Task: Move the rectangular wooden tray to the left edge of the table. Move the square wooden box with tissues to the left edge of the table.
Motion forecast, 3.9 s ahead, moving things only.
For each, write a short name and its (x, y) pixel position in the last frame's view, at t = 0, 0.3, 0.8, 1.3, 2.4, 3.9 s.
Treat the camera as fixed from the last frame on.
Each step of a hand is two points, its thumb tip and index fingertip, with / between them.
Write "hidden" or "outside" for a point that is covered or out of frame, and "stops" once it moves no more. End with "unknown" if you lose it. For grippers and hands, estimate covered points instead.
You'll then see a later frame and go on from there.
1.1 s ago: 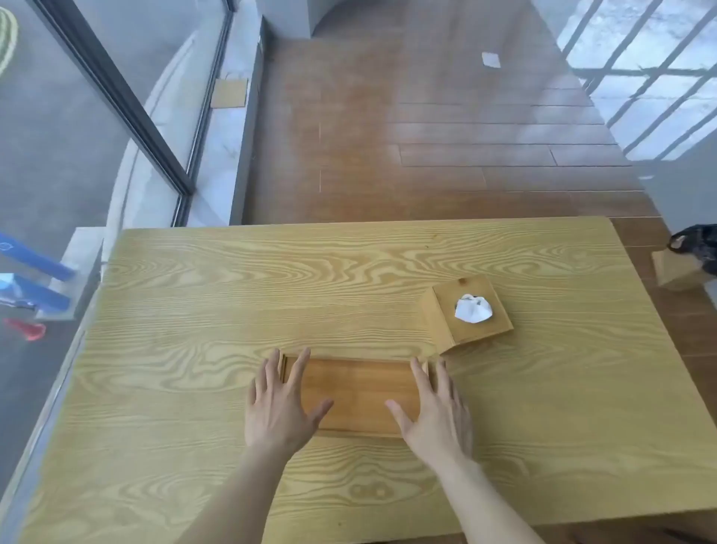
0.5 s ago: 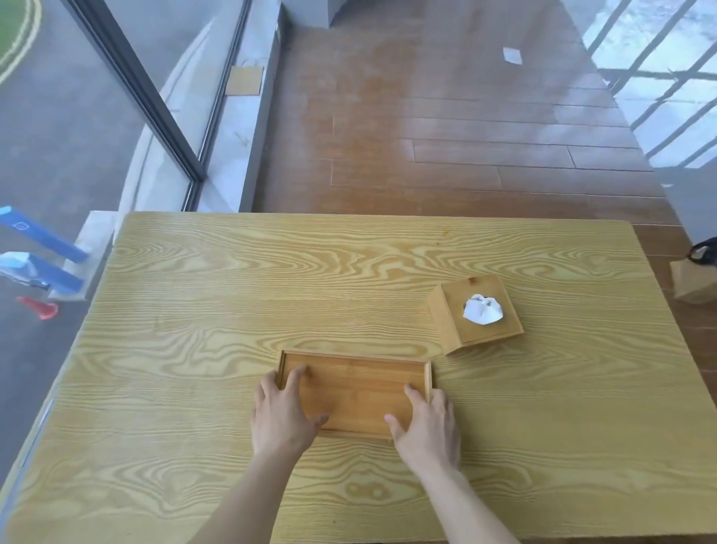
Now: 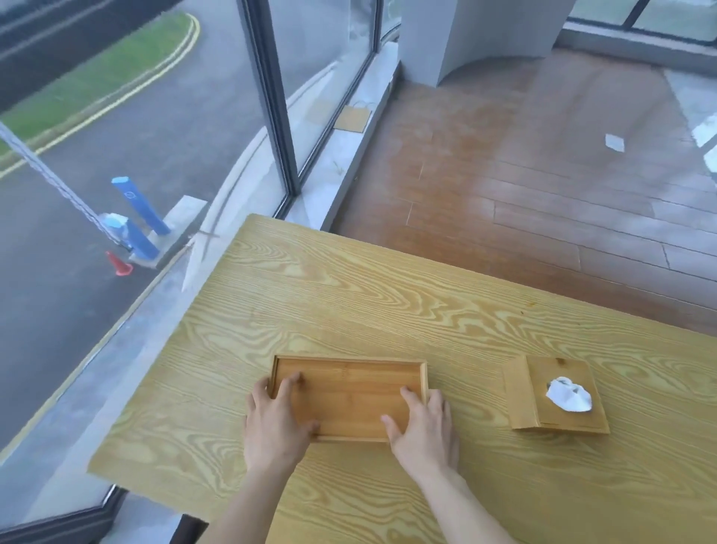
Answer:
rectangular wooden tray: (350, 398) (266, 378) (198, 364) (194, 361) (199, 344) (224, 329)
left hand: (319, 423)/(297, 372) (243, 413)/(208, 379) (178, 405)/(154, 392) (169, 406)/(153, 393) (210, 379)/(187, 353) (507, 388)/(481, 331)
right hand: (385, 412)/(406, 382) (300, 369)/(319, 348) (214, 328)/(235, 317) (210, 333)/(222, 312) (217, 359)/(216, 322) (567, 395)/(598, 365)

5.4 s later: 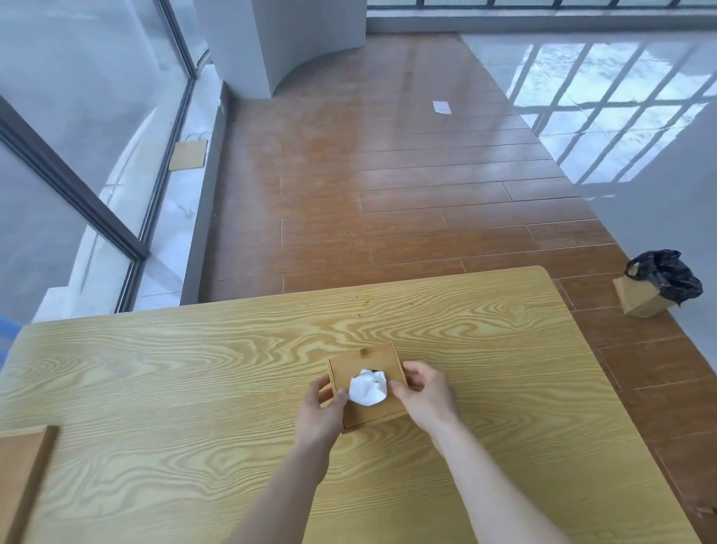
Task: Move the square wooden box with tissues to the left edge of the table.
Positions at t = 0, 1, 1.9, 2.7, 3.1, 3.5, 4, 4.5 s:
square wooden tissue box: (367, 387) outside outside (1, 339) (5, 334) (5, 334) (6, 334) outside
left hand: (345, 389)/(332, 377) outside outside outside outside outside outside outside
right hand: (390, 384)/(398, 367) (19, 378)/(40, 358) outside/(29, 355) (11, 367)/(41, 327) (16, 361)/(46, 327) (18, 360)/(48, 325) (20, 360)/(48, 324) outside/(46, 314)

